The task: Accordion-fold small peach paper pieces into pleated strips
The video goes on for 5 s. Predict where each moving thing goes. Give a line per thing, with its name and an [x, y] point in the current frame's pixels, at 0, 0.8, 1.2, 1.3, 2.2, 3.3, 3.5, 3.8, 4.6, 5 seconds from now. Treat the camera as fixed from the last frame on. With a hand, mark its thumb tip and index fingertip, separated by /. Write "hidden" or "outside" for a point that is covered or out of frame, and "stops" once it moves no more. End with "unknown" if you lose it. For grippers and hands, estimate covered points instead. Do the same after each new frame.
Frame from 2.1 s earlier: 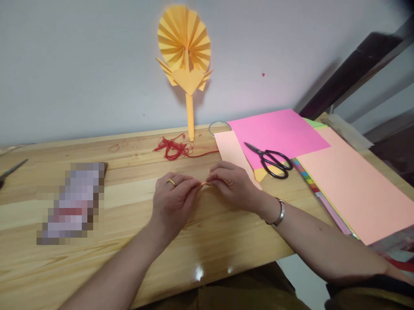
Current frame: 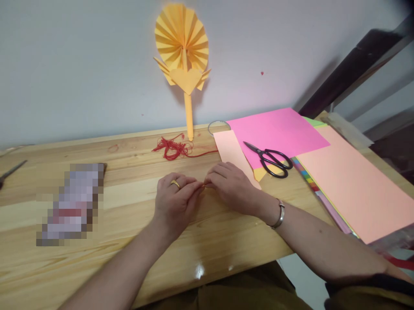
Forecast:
narrow folded peach paper strip: [204, 185] [199, 186] [204, 194] [205, 192] [208, 183] [207, 179] [208, 179] [208, 180] [206, 182] [205, 180]
right hand: [209, 182]/[207, 186] [204, 179]/[204, 175] [204, 183]/[211, 187] [205, 182]/[212, 186] [210, 174]/[216, 178] [206, 182]/[214, 186] [207, 182]/[216, 187] [208, 184]/[214, 188] [212, 174]/[214, 176] [211, 173]/[216, 176]

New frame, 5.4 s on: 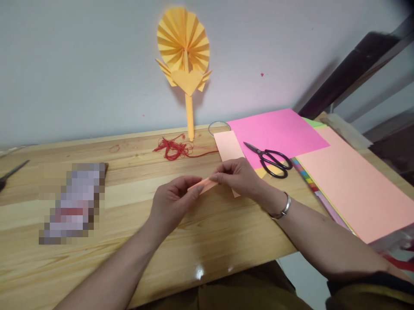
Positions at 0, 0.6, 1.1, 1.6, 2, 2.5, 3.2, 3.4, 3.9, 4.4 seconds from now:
narrow folded peach paper strip: [204, 185] [206, 191] [208, 180] [206, 194] [197, 183] [191, 172] [196, 175] [196, 177] [195, 179] [192, 182]
left hand: [203, 186]/[201, 183] [204, 189]/[206, 194] [197, 182]/[197, 188] [207, 191]/[209, 191] [197, 181]/[196, 183] [190, 176]/[189, 173] [193, 178]/[195, 180] [194, 178]/[195, 179] [199, 183]/[193, 170] [201, 184]/[202, 183]
right hand: [211, 177]/[214, 182] [207, 184]/[214, 189] [214, 171]/[221, 176] [208, 186]/[213, 189] [204, 184]/[204, 171] [202, 180]/[206, 180] [208, 175]/[213, 181] [208, 177]/[212, 182] [207, 178]/[211, 184] [204, 182]/[209, 179]

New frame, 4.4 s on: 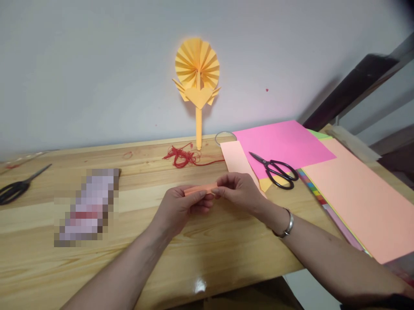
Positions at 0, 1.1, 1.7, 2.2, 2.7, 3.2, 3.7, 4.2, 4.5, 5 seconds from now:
narrow folded peach paper strip: [201, 189] [201, 189] [201, 190] [201, 190] [202, 188] [203, 186] [204, 186] [207, 181] stops
left hand: [209, 192]/[210, 191] [209, 192]/[210, 189] [209, 192]/[210, 189] [209, 193]/[209, 188] [208, 192]/[207, 188] [205, 191]/[203, 189] [205, 190]/[204, 189] [202, 186]/[194, 177] [200, 187]/[196, 177] [199, 187]/[196, 181]
right hand: [212, 190]/[217, 188] [216, 190]/[210, 186] [217, 190]/[213, 184] [216, 189]/[212, 186] [218, 186]/[213, 184] [218, 186]/[214, 185] [219, 185]/[216, 186] [221, 181]/[218, 184] stops

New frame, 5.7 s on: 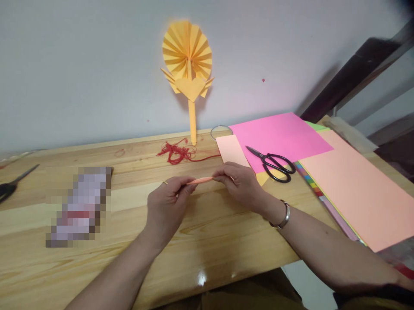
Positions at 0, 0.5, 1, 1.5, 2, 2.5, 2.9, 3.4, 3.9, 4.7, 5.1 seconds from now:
narrow folded peach paper strip: [202, 180] [202, 180] [203, 180] [203, 180] [205, 183] [206, 186] [206, 188] [205, 189] [205, 188] [207, 182] [206, 182]
left hand: [193, 184]/[193, 180] [192, 184]/[193, 181] [192, 185]/[194, 183] [193, 185]/[194, 184] [197, 187]/[201, 183] [198, 188]/[204, 185] [201, 191]/[206, 187] [201, 191]/[205, 191] [201, 192]/[204, 193] [198, 187]/[200, 188] [199, 188]/[201, 187]
right hand: [217, 176]/[213, 179] [217, 175]/[213, 178] [217, 176]/[213, 179] [217, 176]/[213, 180] [216, 179]/[213, 184] [214, 183]/[211, 188] [212, 185]/[209, 189] [211, 187]/[209, 191] [209, 187]/[210, 191] [216, 175]/[221, 182] [217, 173]/[221, 181]

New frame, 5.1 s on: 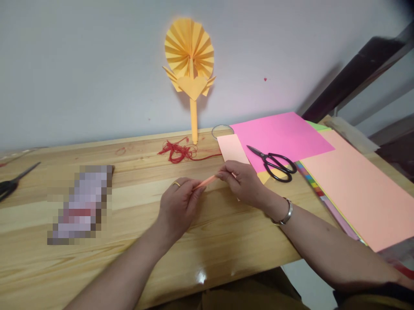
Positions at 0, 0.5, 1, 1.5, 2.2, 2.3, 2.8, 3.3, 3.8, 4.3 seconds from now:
narrow folded peach paper strip: [207, 181] [207, 185] [206, 189] [207, 187] [208, 185] [208, 185] [217, 165] [210, 188] [198, 183] [199, 183]
left hand: [200, 187]/[203, 185] [203, 190]/[205, 188] [203, 190]/[209, 192] [205, 191]/[209, 192] [202, 190]/[202, 198] [202, 190]/[202, 197] [191, 181]/[194, 186] [210, 194]/[212, 194] [200, 183]/[198, 184] [204, 185]/[200, 181]
right hand: [218, 172]/[222, 180] [215, 179]/[219, 186] [212, 184]/[215, 190] [212, 183]/[216, 189] [215, 178]/[220, 186] [216, 177]/[221, 185] [230, 159]/[235, 169] [217, 183]/[219, 189] [213, 178]/[210, 183] [213, 183]/[210, 187]

